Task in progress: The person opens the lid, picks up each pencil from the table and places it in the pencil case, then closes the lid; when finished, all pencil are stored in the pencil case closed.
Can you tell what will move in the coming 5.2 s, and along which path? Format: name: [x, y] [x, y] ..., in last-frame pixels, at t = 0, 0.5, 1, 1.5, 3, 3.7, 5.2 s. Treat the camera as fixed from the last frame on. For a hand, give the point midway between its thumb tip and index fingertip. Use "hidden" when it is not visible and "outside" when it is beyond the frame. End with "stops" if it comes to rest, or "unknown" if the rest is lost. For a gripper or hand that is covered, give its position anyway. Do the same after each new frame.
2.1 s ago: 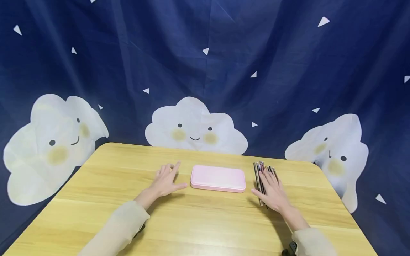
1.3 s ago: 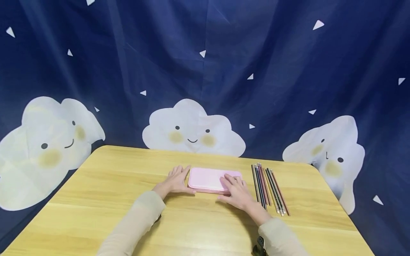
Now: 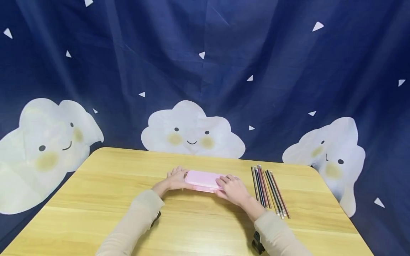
left hand: [192, 180] [193, 179] [193, 181] [192, 186] [192, 189] [191, 190] [192, 183]
right hand: [215, 187] [218, 187] [218, 184] [219, 177] [236, 165] [237, 166] [236, 178]

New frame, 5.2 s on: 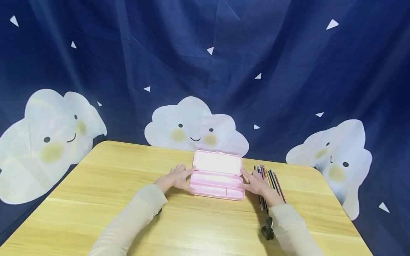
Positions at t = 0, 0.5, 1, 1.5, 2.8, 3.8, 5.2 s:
red pencil: [283, 194] [283, 194] hidden hidden [286, 192] [267, 179] [230, 184]
right hand: [239, 177] [240, 178] [253, 177] [271, 179] [286, 192] [267, 181] [225, 184]

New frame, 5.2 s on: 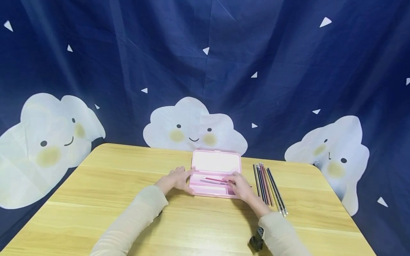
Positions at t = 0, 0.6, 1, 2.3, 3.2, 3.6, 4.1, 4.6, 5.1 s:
red pencil: [229, 183] [220, 182] [217, 184] hidden hidden hidden hidden hidden hidden
dark blue pencil: [277, 191] [277, 191] [277, 191] [277, 191] [277, 191] [277, 191] [280, 191] [282, 190] [274, 181]
right hand: [224, 183] [218, 183] [216, 184] [240, 184] [269, 183] [277, 188] [279, 189] [282, 188] [273, 182]

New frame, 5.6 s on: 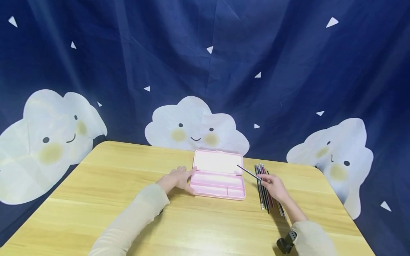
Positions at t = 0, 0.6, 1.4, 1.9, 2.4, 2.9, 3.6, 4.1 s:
dark blue pencil: [259, 179] [237, 179] [220, 180] [218, 181] [217, 184] stops
right hand: [259, 180] [238, 181] [220, 181] [217, 182] [219, 183] [221, 181] [237, 173] [253, 177]

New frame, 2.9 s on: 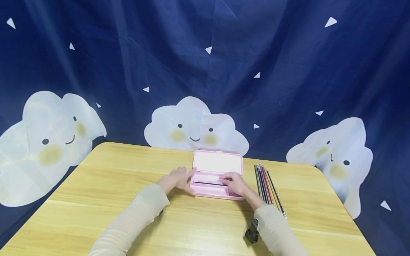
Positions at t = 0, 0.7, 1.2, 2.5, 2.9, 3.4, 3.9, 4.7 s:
black pencil: [277, 194] [277, 194] hidden [278, 194] [281, 195] [280, 185] [267, 179] [244, 178]
right hand: [221, 181] [237, 174] [253, 177] [277, 189] [279, 191] [277, 184] [265, 178] [244, 179]

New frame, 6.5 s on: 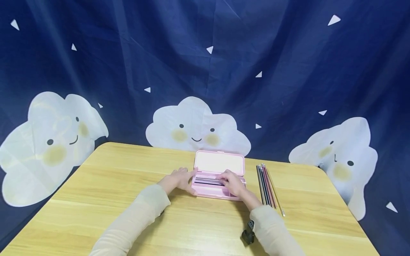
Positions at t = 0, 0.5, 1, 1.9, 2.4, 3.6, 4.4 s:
right hand: [217, 181] [215, 182] [217, 182] [237, 181] [252, 183] [277, 190] [279, 189]

